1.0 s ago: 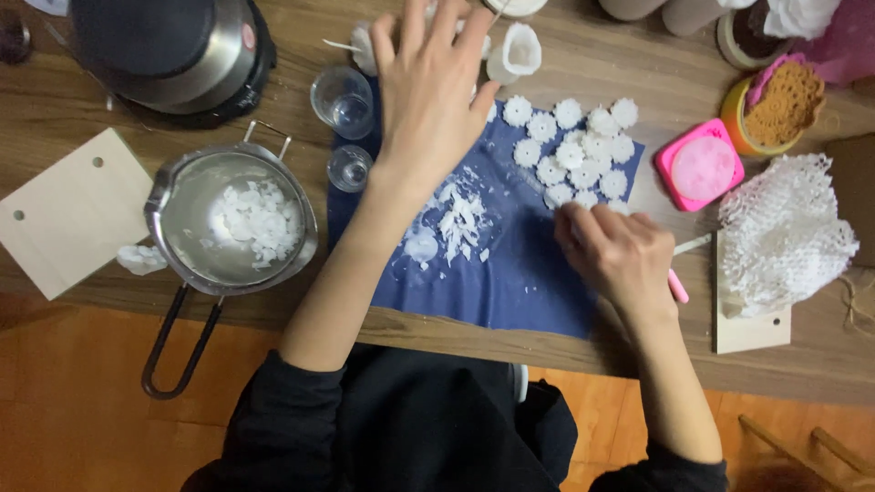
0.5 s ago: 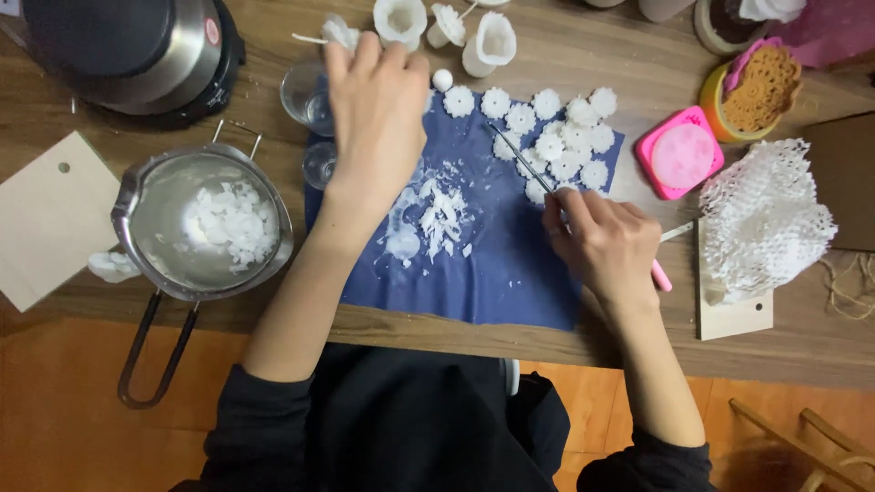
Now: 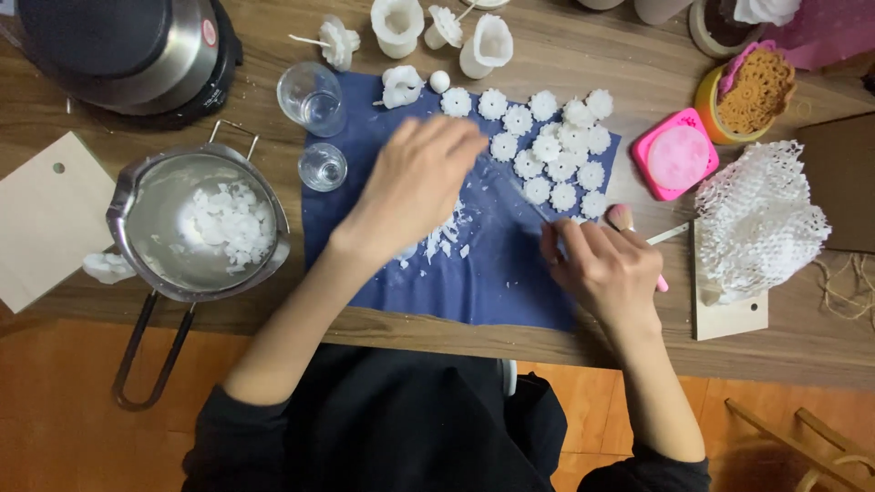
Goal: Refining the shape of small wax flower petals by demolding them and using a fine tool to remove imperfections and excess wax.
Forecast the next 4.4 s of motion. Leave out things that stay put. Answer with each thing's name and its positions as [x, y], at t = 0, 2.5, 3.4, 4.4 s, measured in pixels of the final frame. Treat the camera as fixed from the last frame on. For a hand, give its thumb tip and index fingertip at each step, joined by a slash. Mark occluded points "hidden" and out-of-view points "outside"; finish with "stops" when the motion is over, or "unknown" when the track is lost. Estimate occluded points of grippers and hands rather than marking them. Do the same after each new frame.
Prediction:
thin metal sculpting tool: [544, 219] [572, 299] stops
left hand: [464, 153]/[476, 140] outside [407, 297]/[393, 313] [404, 265]/[401, 245]
right hand: [560, 230]/[565, 238] [548, 138]/[560, 116] [463, 242]/[459, 222] [502, 186]/[499, 168]

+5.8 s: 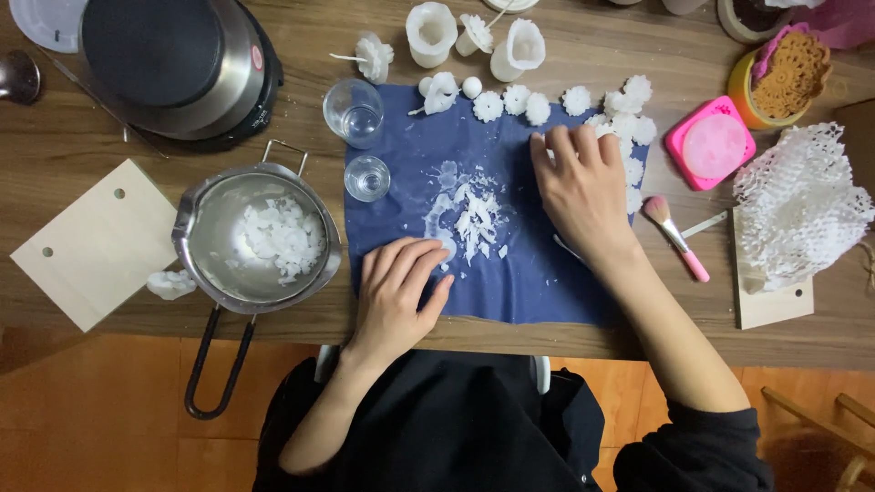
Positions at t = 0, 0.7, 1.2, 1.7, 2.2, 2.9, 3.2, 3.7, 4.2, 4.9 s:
pile of white wax shavings: [476, 220] [476, 223] [478, 237] [486, 238] [480, 242] [468, 239] [470, 241] [465, 235] [241, 265] [278, 236]
left hand: [452, 274]/[448, 254] [474, 263]/[466, 205] [479, 264]/[481, 196] [475, 256]/[489, 196] [467, 246]/[478, 206] [451, 243]/[467, 207] [452, 242]/[469, 214] [445, 236]/[460, 207] [241, 281]/[209, 243] [254, 259]/[292, 252]
right hand: [551, 156]/[536, 143] [489, 261]/[486, 218] [476, 257]/[471, 207] [494, 269]/[486, 199] [477, 264]/[475, 220] [477, 256]/[476, 236] [479, 240]/[477, 241] [483, 228]/[475, 233] [269, 260]/[255, 260] [462, 214]/[481, 229]

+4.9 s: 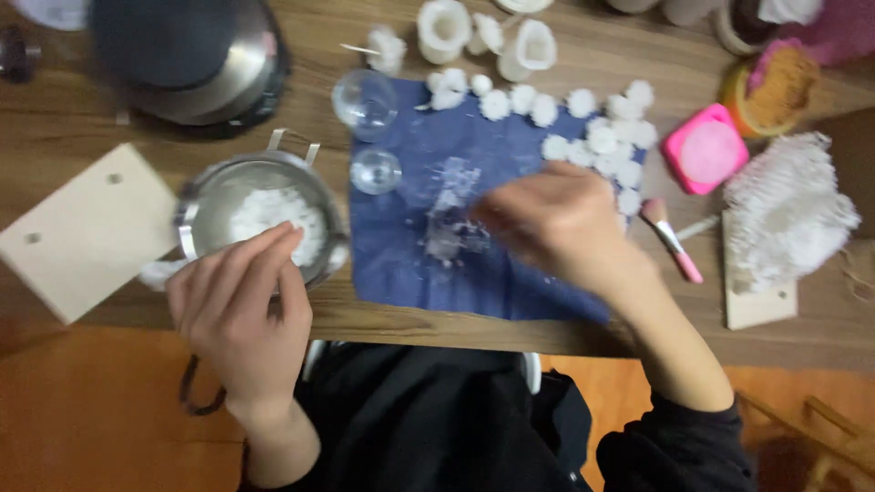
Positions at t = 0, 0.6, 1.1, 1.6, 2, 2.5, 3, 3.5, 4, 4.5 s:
pink-handled brush: [673, 241] [673, 241] [716, 291] [613, 251] [564, 242] [602, 195] [535, 204] [504, 189] [439, 225] [453, 292]
left hand: [263, 246]/[301, 239] [455, 242]/[459, 221] [446, 238]/[456, 226] [448, 246]/[453, 236] [446, 245]/[451, 235] [444, 247]/[450, 233] [450, 247]/[437, 194] [452, 253]/[425, 191] [415, 280]/[389, 239] [412, 289]/[396, 234]
right hand: [474, 205]/[491, 221] [707, 254]/[712, 255] [723, 288]/[738, 296] [616, 253]/[621, 253] [568, 239]/[573, 243] [602, 182]/[603, 189] [524, 204]/[530, 203] [501, 196]/[507, 190] [436, 241]/[443, 236] [447, 313]/[467, 309]

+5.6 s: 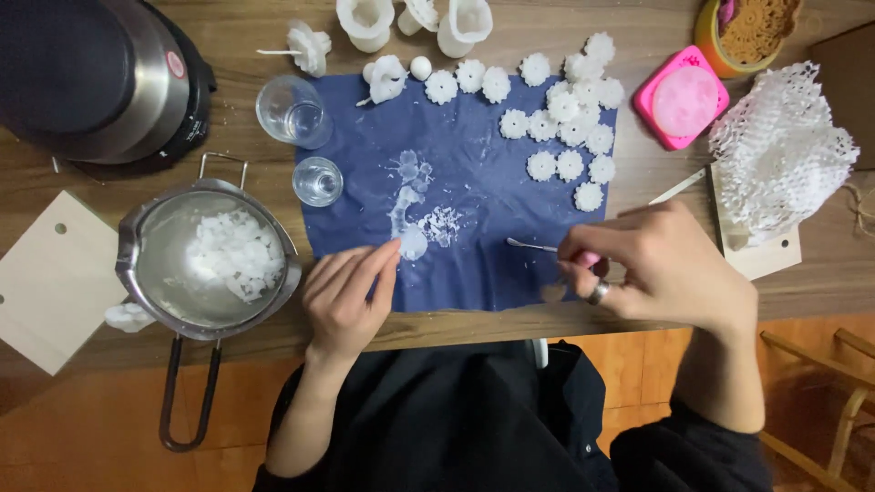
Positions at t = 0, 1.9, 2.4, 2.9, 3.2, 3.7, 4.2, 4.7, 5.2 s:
pink-handled brush: [577, 268] [476, 240] [439, 244] [450, 230] [558, 212] [567, 225] [569, 234] [570, 244] [570, 244]
right hand: [567, 266]/[568, 276] [467, 243]/[481, 243] [438, 244]/[453, 244] [442, 222]/[464, 228] [571, 209]/[566, 198] [588, 229]/[586, 217] [501, 242]/[505, 187] [457, 263]/[452, 185] [444, 246]/[430, 207]

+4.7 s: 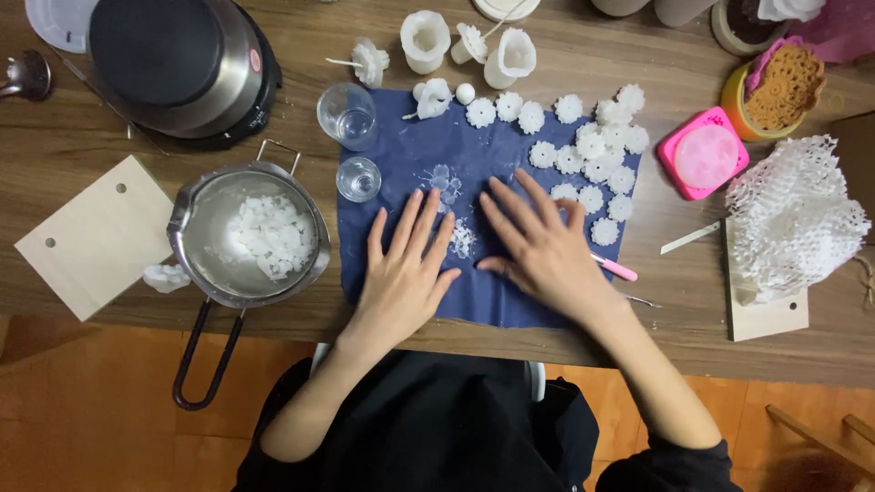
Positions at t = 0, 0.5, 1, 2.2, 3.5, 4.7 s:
left hand: [461, 270]/[452, 216] [458, 255]/[456, 222] [441, 248]/[433, 218] [361, 222]/[417, 201] [379, 286]/[325, 222] [468, 290]/[460, 229]
right hand: [475, 274]/[481, 200] [465, 257]/[458, 218] [452, 247]/[447, 219] [391, 254]/[378, 252] [458, 223]/[425, 184] [499, 266]/[493, 223]

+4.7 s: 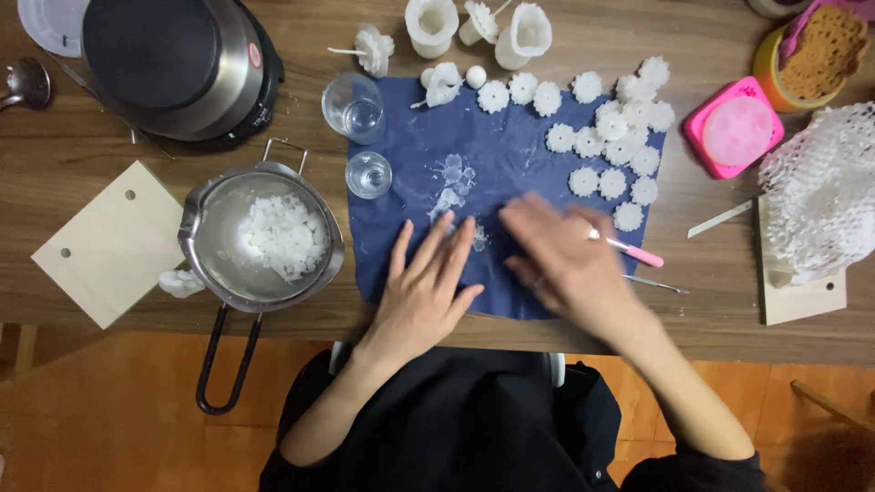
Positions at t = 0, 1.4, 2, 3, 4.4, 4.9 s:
thin metal sculpting tool: [652, 283] [652, 283] [652, 283] [652, 283] [597, 274] [607, 336]
left hand: [483, 284]/[473, 223] [492, 250]/[484, 229] [487, 230]/[485, 237] [234, 259]/[237, 285] [480, 254]/[471, 240] [483, 247]/[479, 239]
right hand: [515, 259]/[508, 214] [501, 240]/[503, 202] [517, 240]/[525, 221] [284, 261]/[258, 276] [619, 285]/[621, 281] [568, 313]/[568, 312]

